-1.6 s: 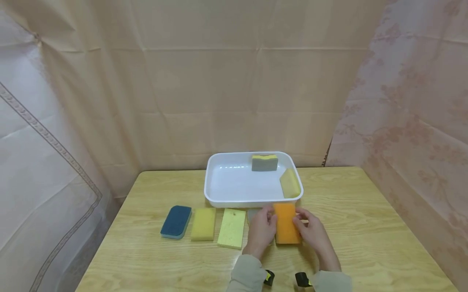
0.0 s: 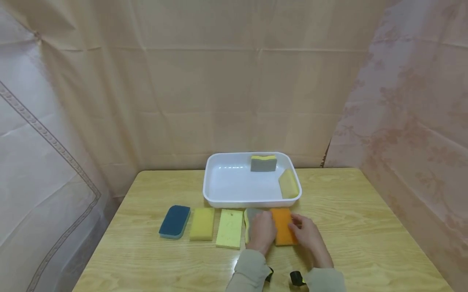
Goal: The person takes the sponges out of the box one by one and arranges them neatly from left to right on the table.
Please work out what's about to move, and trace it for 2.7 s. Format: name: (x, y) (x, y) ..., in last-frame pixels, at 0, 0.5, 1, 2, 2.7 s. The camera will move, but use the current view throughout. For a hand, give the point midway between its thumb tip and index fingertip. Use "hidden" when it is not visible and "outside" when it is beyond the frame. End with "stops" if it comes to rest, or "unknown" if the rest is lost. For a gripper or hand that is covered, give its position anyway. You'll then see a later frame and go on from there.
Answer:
left hand: (272, 222) (273, 223) (272, 223) (277, 207) (279, 185)
right hand: (291, 219) (292, 221) (292, 221) (296, 200) (293, 178)

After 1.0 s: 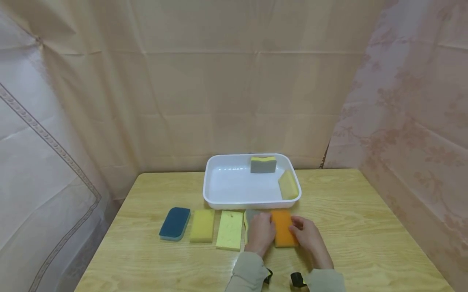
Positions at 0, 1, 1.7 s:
left hand: (272, 224) (277, 208) (279, 186)
right hand: (292, 222) (296, 200) (293, 179)

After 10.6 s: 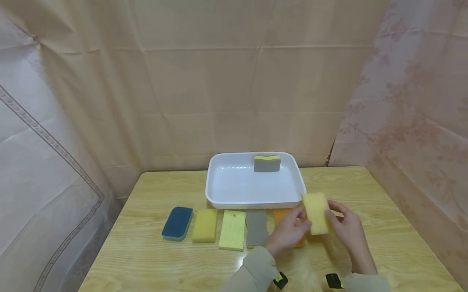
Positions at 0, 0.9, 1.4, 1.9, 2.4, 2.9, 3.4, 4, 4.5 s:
pale yellow rectangular sponge: (317, 213) (315, 221) stops
left hand: (312, 216) (314, 227) (316, 229) (318, 230) (320, 234) (320, 238) (317, 231) (300, 203) (278, 176)
right hand: (326, 205) (325, 213) (326, 217) (324, 217) (324, 220) (324, 220) (323, 218) (313, 191) (298, 174)

